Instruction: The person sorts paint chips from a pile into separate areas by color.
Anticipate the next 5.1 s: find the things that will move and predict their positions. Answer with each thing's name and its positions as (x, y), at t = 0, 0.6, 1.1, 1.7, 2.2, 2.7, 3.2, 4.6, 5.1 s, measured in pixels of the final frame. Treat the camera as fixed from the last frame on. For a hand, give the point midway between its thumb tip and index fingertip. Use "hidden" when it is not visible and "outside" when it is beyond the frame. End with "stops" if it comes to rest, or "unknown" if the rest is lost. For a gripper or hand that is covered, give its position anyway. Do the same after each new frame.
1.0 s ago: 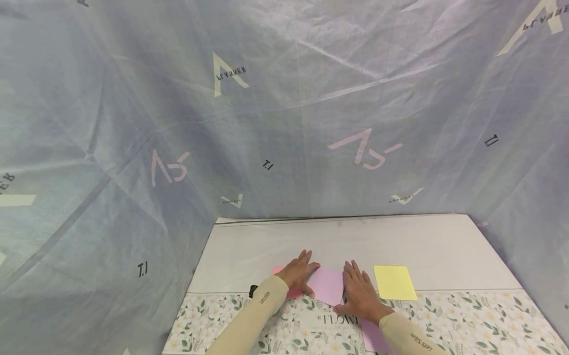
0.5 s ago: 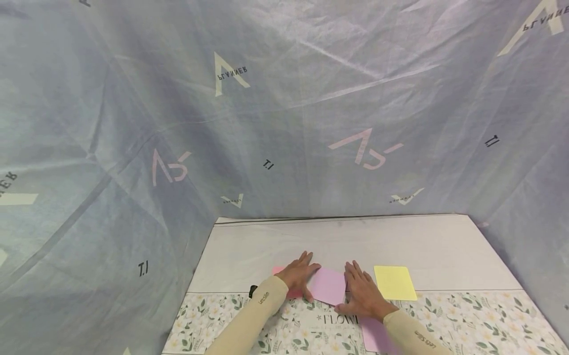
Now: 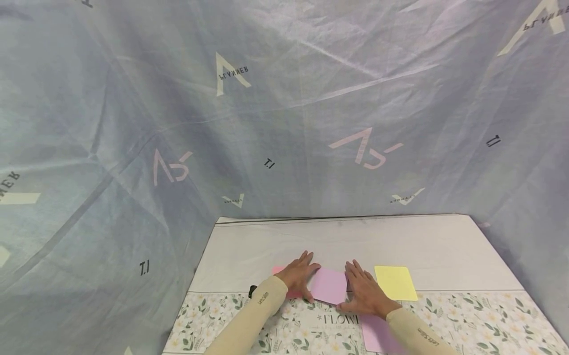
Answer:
light purple square paint chip: (328, 286) (327, 283) (321, 281) (315, 281) (321, 284) (329, 288) (335, 292) (353, 300) (359, 302)
left hand: (318, 285) (315, 286) (309, 284) (303, 284) (308, 288) (316, 291) (322, 295) (340, 302) (346, 305)
right hand: (342, 288) (340, 284) (334, 281) (328, 280) (334, 284) (342, 287) (349, 292) (367, 300) (373, 302)

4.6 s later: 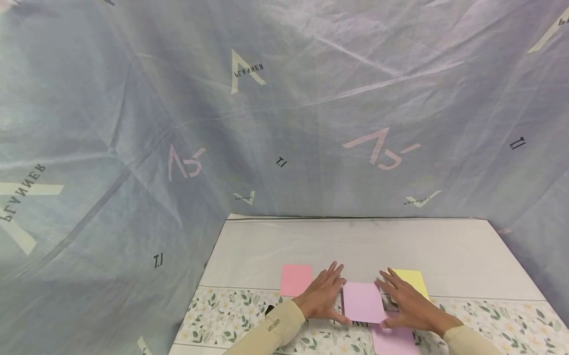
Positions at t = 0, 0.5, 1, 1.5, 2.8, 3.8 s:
light purple square paint chip: (364, 302) (370, 305) (374, 309) (380, 316) (392, 329) (393, 333)
left hand: (350, 304) (356, 306) (361, 310) (366, 315) (377, 331) (378, 334)
right hand: (378, 302) (384, 305) (389, 311) (396, 317) (406, 327) (408, 334)

